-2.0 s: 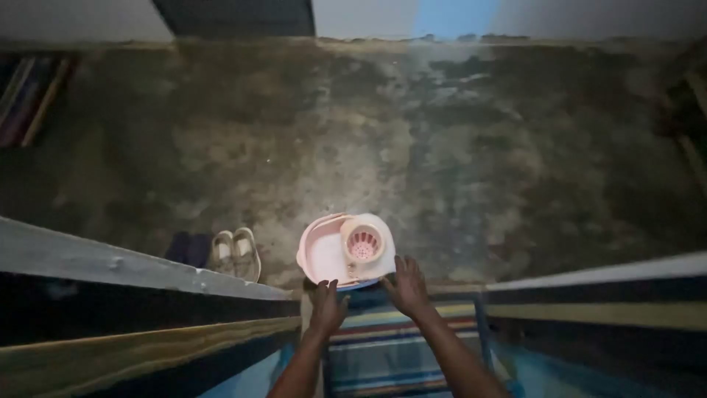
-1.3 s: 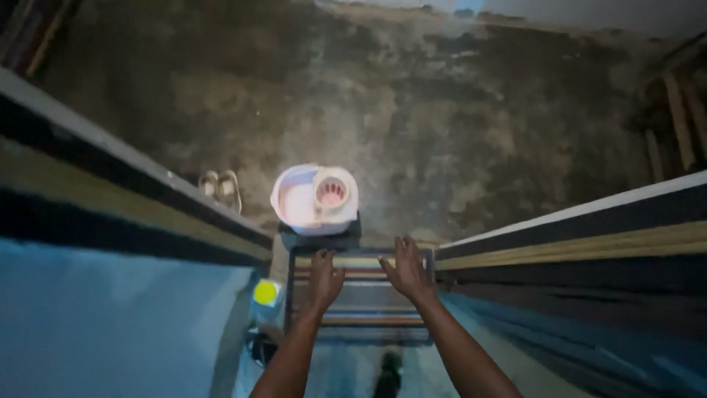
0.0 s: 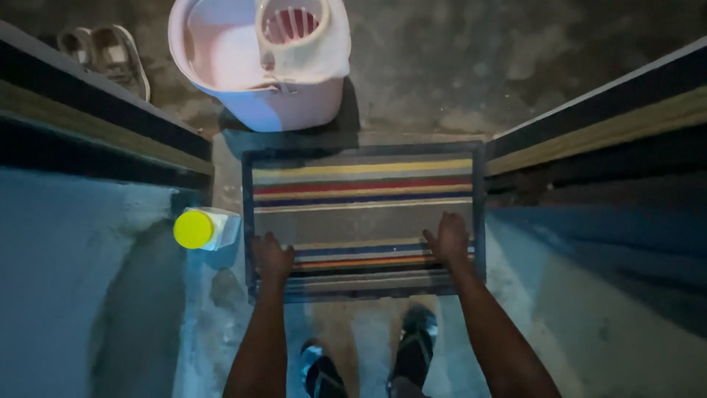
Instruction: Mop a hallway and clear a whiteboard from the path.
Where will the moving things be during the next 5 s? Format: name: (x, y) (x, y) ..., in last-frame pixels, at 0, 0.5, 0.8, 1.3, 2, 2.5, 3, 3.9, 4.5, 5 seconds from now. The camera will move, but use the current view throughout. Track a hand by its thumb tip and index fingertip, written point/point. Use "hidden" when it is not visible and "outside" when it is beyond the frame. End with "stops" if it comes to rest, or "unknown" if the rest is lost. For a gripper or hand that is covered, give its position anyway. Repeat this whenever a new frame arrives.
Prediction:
striped doormat with grey center band: (363, 222) (372, 222) (373, 227) (348, 240) (362, 281) outside outside hidden hidden hidden
left hand: (290, 247)/(273, 237) (285, 242)/(253, 231) (287, 236)/(260, 230) (278, 249)/(238, 248) (315, 304)/(314, 287) outside outside unknown
right hand: (424, 233)/(445, 215) (462, 220)/(491, 214) (472, 224)/(486, 210) (418, 247)/(421, 242) (429, 295)/(432, 279) outside unknown

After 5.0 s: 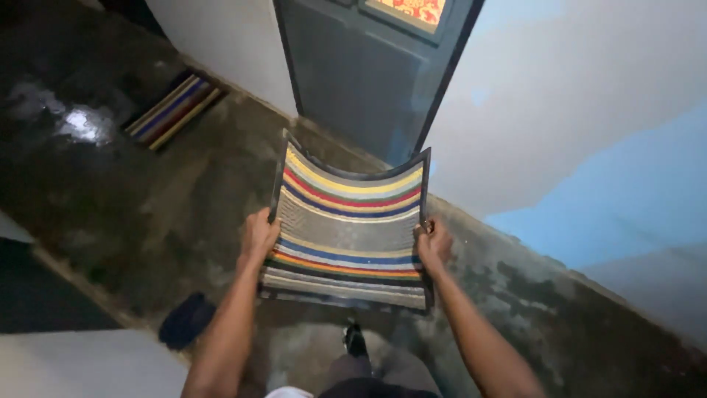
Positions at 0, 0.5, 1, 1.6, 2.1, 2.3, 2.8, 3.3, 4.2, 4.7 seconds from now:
striped doormat with grey center band: (348, 233) (323, 169) (341, 145) (355, 109) (358, 88) (363, 86) (347, 112) stops
left hand: (281, 216)/(275, 214) (274, 160)/(268, 155) (294, 145)/(290, 149) (310, 107)/(309, 105) (310, 84)/(308, 85) (313, 74)/(312, 74) (328, 93)/(328, 87) (330, 120)/(330, 107) (277, 138)/(269, 122) (251, 250)/(228, 253)
right hand: (420, 227)/(427, 224) (400, 186)/(408, 189) (405, 168)/(408, 167) (408, 139)/(415, 141) (414, 123)/(420, 127) (426, 131)/(432, 134) (399, 109)/(410, 101) (367, 119)/(372, 106) (298, 110)/(287, 89) (242, 210)/(217, 197)

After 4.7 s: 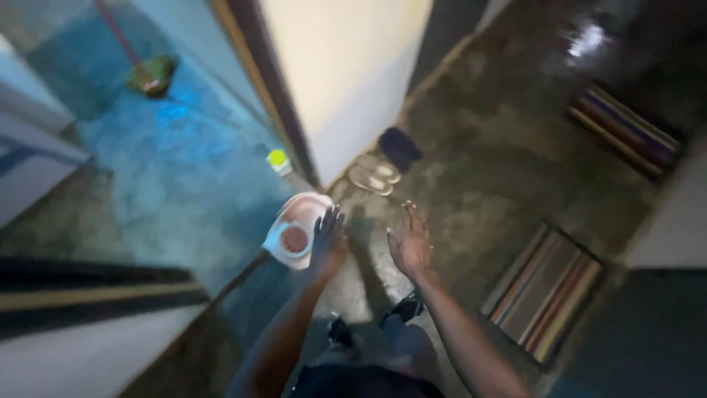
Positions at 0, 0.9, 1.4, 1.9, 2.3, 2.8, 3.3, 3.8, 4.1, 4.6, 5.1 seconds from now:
pink mop bucket with wringer: (298, 230) (298, 230) (270, 169) (282, 178) (294, 185) (287, 198) stops
left hand: (344, 238)/(342, 214) (267, 223)/(250, 215) (267, 204)/(258, 206) (269, 201)/(265, 205) (283, 208)/(262, 210) (261, 194)/(239, 181) (214, 166)/(187, 156) (111, 103)/(85, 82) (53, 42)/(19, 15) outside outside
right hand: (391, 232)/(408, 204) (320, 183)/(327, 161) (312, 157)/(313, 146) (317, 158)/(314, 150) (318, 166)/(319, 145) (279, 177)/(272, 151) (238, 148)/(231, 116) (140, 87)/(133, 48) (81, 27)/outside outside outside

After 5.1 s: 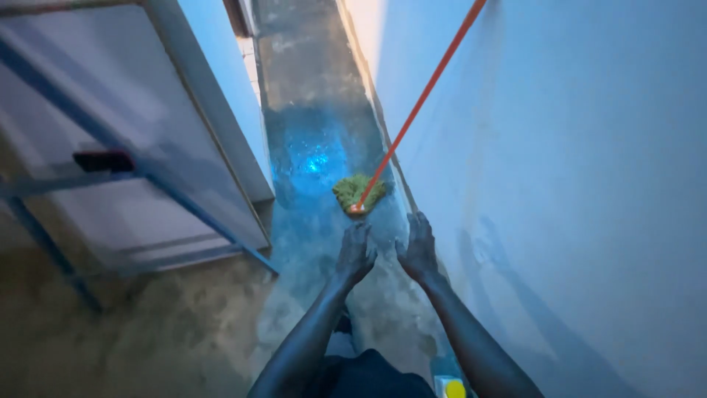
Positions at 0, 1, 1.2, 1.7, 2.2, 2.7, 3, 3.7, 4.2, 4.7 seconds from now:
mop with orange handle and green head: (407, 124) (407, 124) (411, 153) (393, 150) (421, 123) (467, 204) (508, 309) outside outside outside
left hand: (375, 248)/(369, 223) (389, 138)/(387, 119) (394, 136)/(392, 117) (389, 130)/(390, 117) (409, 78)/(409, 77) (453, 165)/(450, 166) (500, 278)/(496, 276) outside outside unknown
right hand: (397, 240)/(412, 213) (412, 109)/(437, 103) (410, 107)/(421, 110) (390, 84)/(396, 84) (410, 3)/(413, 11) (467, 97)/(464, 110) (542, 210)/(533, 225) outside unknown

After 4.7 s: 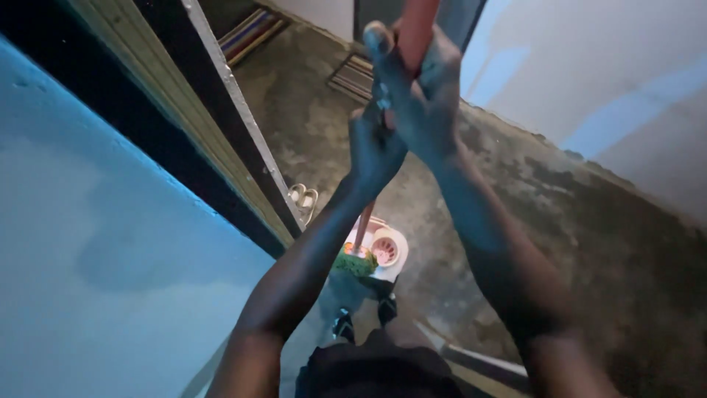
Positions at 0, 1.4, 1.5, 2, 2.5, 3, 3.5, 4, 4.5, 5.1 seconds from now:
mop with orange handle and green head: (392, 111) (386, 188) (386, 190) (388, 172) (383, 190) (379, 194) (388, 167) (393, 201) (395, 223) (379, 219)
left hand: (410, 113)/(408, 111) (388, 184)/(393, 180) (393, 191)/(395, 185) (397, 175)/(393, 168) (394, 189)/(392, 189) (381, 191)/(384, 191) (395, 171)/(393, 168) (396, 198)/(400, 196) (387, 218)/(398, 214) (379, 222)/(390, 220)
right hand: (379, 42)/(389, 53) (377, 168)/(386, 178) (375, 172)/(385, 182) (377, 156)/(384, 165) (377, 178)/(377, 177) (374, 182)/(373, 182) (379, 148)/(384, 157) (383, 183)/(389, 190) (383, 199)/(393, 215) (364, 191)/(373, 204)

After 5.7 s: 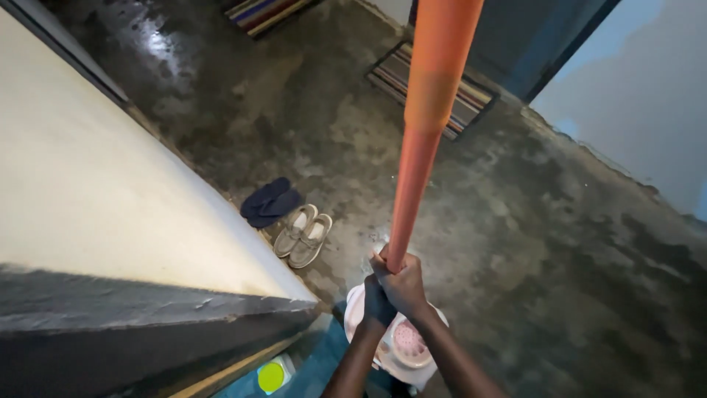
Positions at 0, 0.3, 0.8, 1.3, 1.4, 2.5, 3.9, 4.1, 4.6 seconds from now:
mop with orange handle and green head: (392, 274) (396, 267) (394, 266) (386, 274) (387, 273) (395, 303) (401, 319) (409, 325) (430, 369)
left hand: (382, 265)/(399, 256) (386, 261)/(404, 254) (383, 258)/(404, 252) (376, 267)/(397, 264) (378, 268)/(397, 265) (393, 293)/(402, 290) (411, 312)/(410, 305) (421, 315)/(422, 301) (442, 334)/(442, 324)
right hand: (373, 256)/(382, 271) (377, 248)/(389, 267) (375, 239)/(384, 259) (367, 254)/(376, 270) (369, 252)/(375, 267) (377, 291)/(388, 304) (376, 333)/(389, 345) (381, 342)/(395, 359) outside

